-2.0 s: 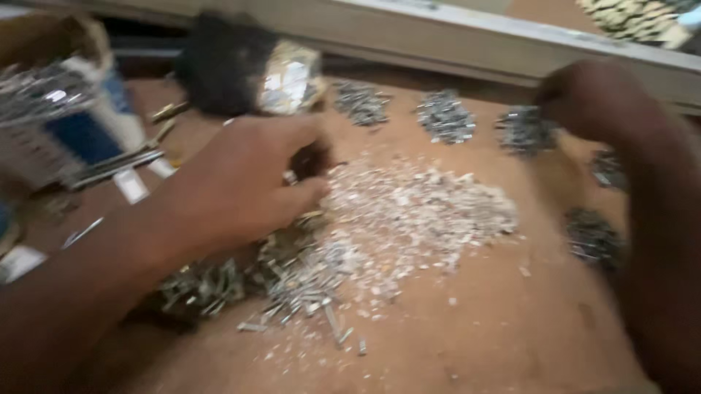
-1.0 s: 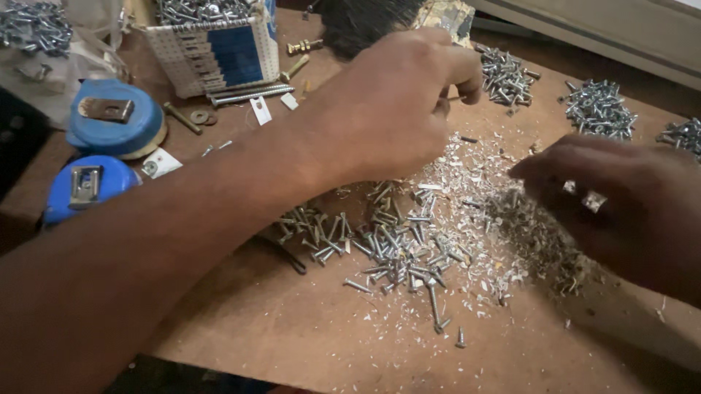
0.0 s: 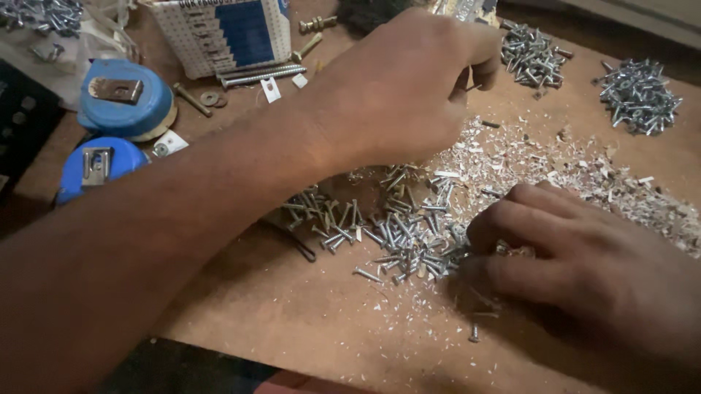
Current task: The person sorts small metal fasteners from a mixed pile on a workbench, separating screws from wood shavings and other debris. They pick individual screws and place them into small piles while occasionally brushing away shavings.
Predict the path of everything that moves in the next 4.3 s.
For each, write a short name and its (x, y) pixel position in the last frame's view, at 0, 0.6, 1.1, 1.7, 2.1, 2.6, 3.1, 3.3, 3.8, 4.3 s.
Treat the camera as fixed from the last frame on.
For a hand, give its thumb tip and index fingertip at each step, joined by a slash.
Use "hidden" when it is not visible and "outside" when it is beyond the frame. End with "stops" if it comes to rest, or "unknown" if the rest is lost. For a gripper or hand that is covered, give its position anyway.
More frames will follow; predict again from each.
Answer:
long silver screw: (464, 280) hidden hidden hidden outside hidden hidden hidden hidden hidden
thin silver screw: (471, 89) (472, 87) hidden hidden hidden hidden (574, 182) hidden hidden hidden
left hand: (444, 96)/(474, 77) (454, 87)/(479, 70) (428, 106)/(443, 75) (423, 99)/(429, 79) (414, 98)/(422, 75) (496, 116)/(495, 101) (564, 180)/(576, 158) (514, 200)/(507, 182) (473, 146)/(477, 134) (479, 88)/(474, 66)
right hand: (475, 317)/(459, 290) (478, 322)/(458, 292) (451, 306)/(469, 294) outside outside outside (582, 195)/(605, 149) (546, 216)/(558, 189) outside outside

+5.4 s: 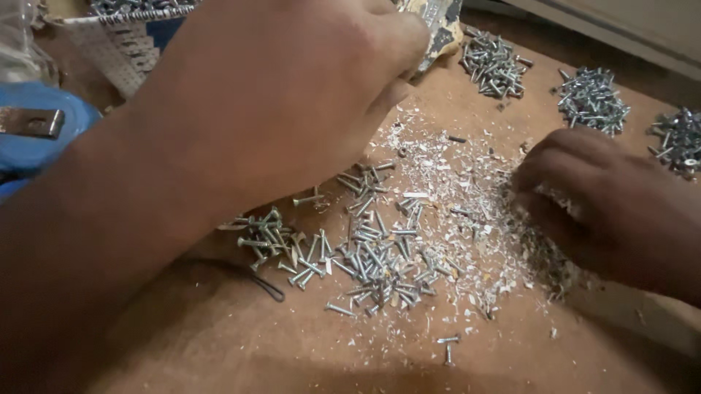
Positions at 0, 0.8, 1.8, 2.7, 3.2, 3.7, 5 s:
handful of short silver screws: hidden hidden hidden hidden (461, 136) (404, 162) hidden
left hand: (397, 90)/(379, 70) (409, 193)/(402, 183) (364, 105)/(364, 87) (316, 145)/(341, 147) (318, 148)/(335, 140) (334, 146)/(357, 135) (348, 189)/(348, 163)
right hand: (520, 202)/(524, 194) (502, 242)/(441, 202) (445, 192)/(448, 193) (388, 168)/(392, 145) (443, 109)/(439, 147) (408, 161)/(414, 149) (374, 183)/(386, 180)

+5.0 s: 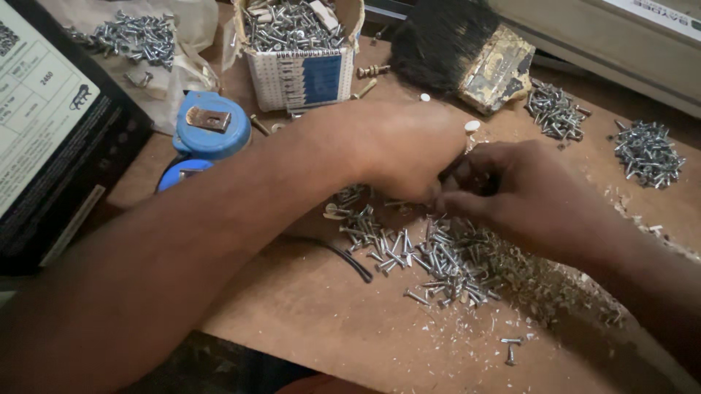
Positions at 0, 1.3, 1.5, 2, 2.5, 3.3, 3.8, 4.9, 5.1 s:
left hand: (426, 203)/(425, 182) (436, 230)/(451, 225) (432, 233)/(441, 228) (467, 240)/(474, 231) (467, 215)/(467, 207) (492, 241)/(492, 230) (488, 264)/(494, 250) (505, 244)/(508, 225) (487, 278)/(488, 265)
right hand: (444, 202)/(451, 202) (485, 245)/(483, 238) (500, 223)/(505, 217) (520, 235)/(517, 219) (511, 257)/(498, 239) (604, 190)/(582, 223) (534, 284)/(539, 279) (530, 255)/(527, 251) (505, 259)/(497, 241)

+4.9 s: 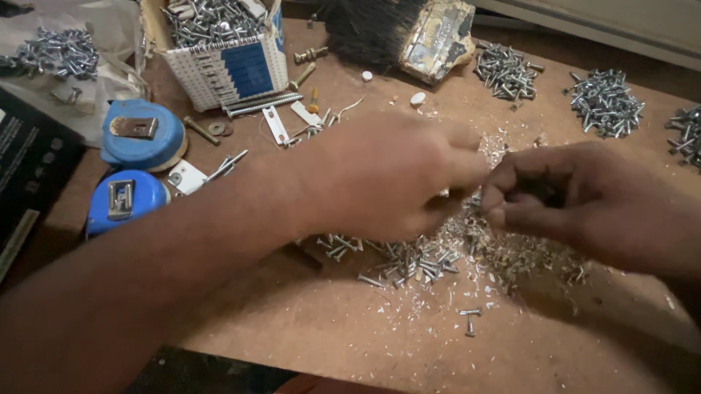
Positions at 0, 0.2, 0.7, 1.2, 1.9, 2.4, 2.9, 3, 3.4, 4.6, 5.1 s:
handful of short silver screws: hidden hidden hidden hidden (549, 171) (499, 226) (533, 228) hidden hidden hidden hidden
left hand: (456, 213)/(457, 194) (445, 250)/(447, 237) (428, 242)/(451, 240) (430, 194)/(440, 180) (453, 174)/(445, 157) (500, 193)/(502, 164) (480, 170)/(465, 132) (468, 192)/(449, 158) (467, 194)/(443, 164) (454, 178)/(434, 153) (420, 261)/(428, 261)
right hand: (495, 221)/(493, 218) (465, 229)/(459, 211) (490, 238)/(479, 226) (492, 225)/(478, 212) (556, 198)/(531, 186) (540, 159)/(483, 198) (495, 255)/(498, 254) (467, 265)/(460, 259) (471, 269)/(465, 264) (478, 246)/(481, 240) (477, 260)/(471, 237)

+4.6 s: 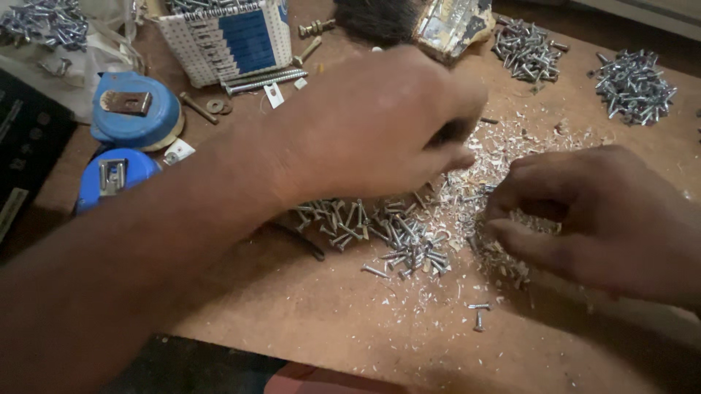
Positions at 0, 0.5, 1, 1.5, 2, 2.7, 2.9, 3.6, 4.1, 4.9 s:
handful of short silver screws: hidden hidden (558, 199) (565, 230) (573, 262) (528, 239) (534, 233) (547, 220) (503, 246) (500, 239)
small metal screw: hidden hidden hidden hidden hidden hidden hidden hidden (431, 168) (431, 141)
left hand: (468, 164)/(447, 136) (428, 251)/(436, 250) (434, 196)/(443, 189) (434, 196)/(441, 186) (454, 255)/(457, 245) (433, 215)/(461, 207) (426, 163)/(443, 171) (404, 254)/(417, 258) (402, 173)/(436, 177) (429, 175)/(458, 166)
right hand: (488, 237)/(491, 230) (486, 250)/(480, 227) (539, 184)/(547, 207) (487, 254)/(485, 248) (531, 293)/(539, 289) (448, 265)/(457, 268) (449, 258)/(467, 276) (528, 197)/(543, 211) (442, 259)/(442, 262) (511, 188)/(502, 204)

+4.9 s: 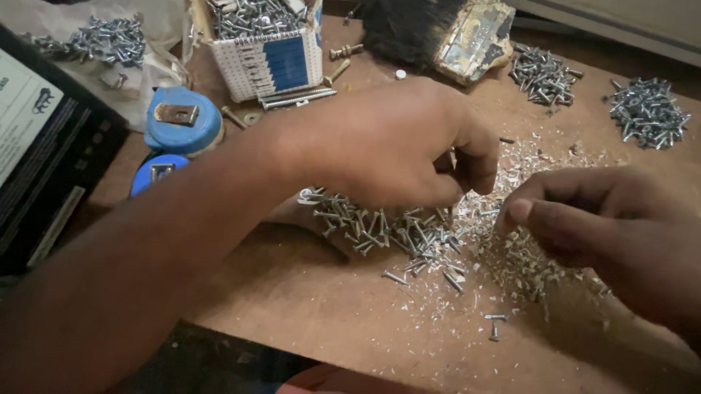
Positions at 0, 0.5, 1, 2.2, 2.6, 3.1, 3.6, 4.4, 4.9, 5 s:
handful of short silver screws: (517, 254) (515, 248) (502, 311) (539, 68) hidden hidden hidden hidden hidden hidden
small metal screw: (452, 159) (452, 161) (448, 160) hidden hidden hidden hidden (443, 109) hidden hidden
left hand: (450, 190)/(477, 183) (445, 194)/(472, 185) (445, 189)/(476, 179) (445, 166)/(474, 152) (459, 179)/(488, 172) (475, 193)/(483, 176) (465, 157)/(458, 143) (481, 143)/(471, 121) (479, 154)/(464, 140) (465, 139)/(452, 124)
right hand: (527, 205)/(518, 221) (565, 171)/(495, 250) (500, 338)/(478, 347) (559, 96)/(538, 37) (512, 182)/(515, 145) (496, 225)/(499, 198) outside unknown

